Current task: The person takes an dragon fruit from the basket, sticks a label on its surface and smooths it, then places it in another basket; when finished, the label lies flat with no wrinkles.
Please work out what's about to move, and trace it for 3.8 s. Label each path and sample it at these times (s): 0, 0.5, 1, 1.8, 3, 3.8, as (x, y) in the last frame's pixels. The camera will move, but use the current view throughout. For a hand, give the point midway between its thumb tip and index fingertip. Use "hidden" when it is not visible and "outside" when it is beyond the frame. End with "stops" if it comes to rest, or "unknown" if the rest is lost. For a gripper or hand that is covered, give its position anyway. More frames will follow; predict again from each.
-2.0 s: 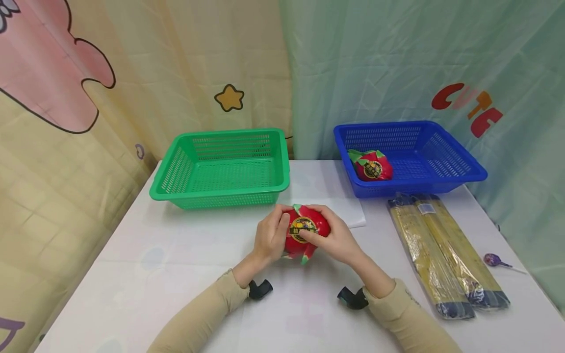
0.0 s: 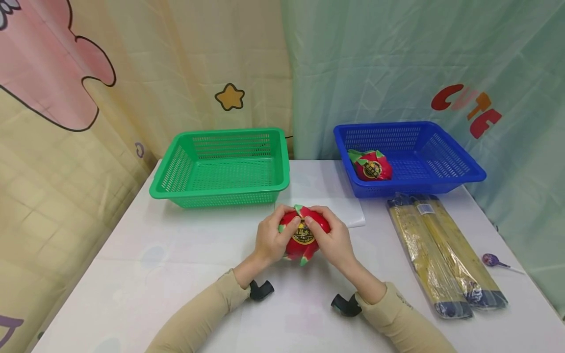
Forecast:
red dragon fruit with round label: (304, 233) (303, 233) (304, 233) (305, 232) (375, 173) (419, 154)
left hand: (295, 217) (291, 216) (290, 215) (300, 223) (297, 175) (357, 182)
right hand: (305, 215) (305, 214) (300, 225) (309, 223) (395, 170) (433, 150)

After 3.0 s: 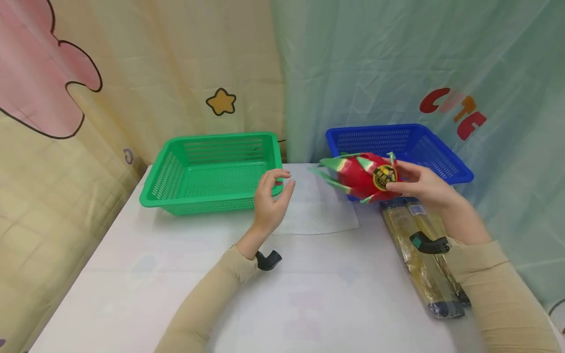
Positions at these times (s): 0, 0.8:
red dragon fruit with round label: (368, 176) (409, 157)
left hand: (292, 180) (351, 185)
right hand: (388, 173) (423, 152)

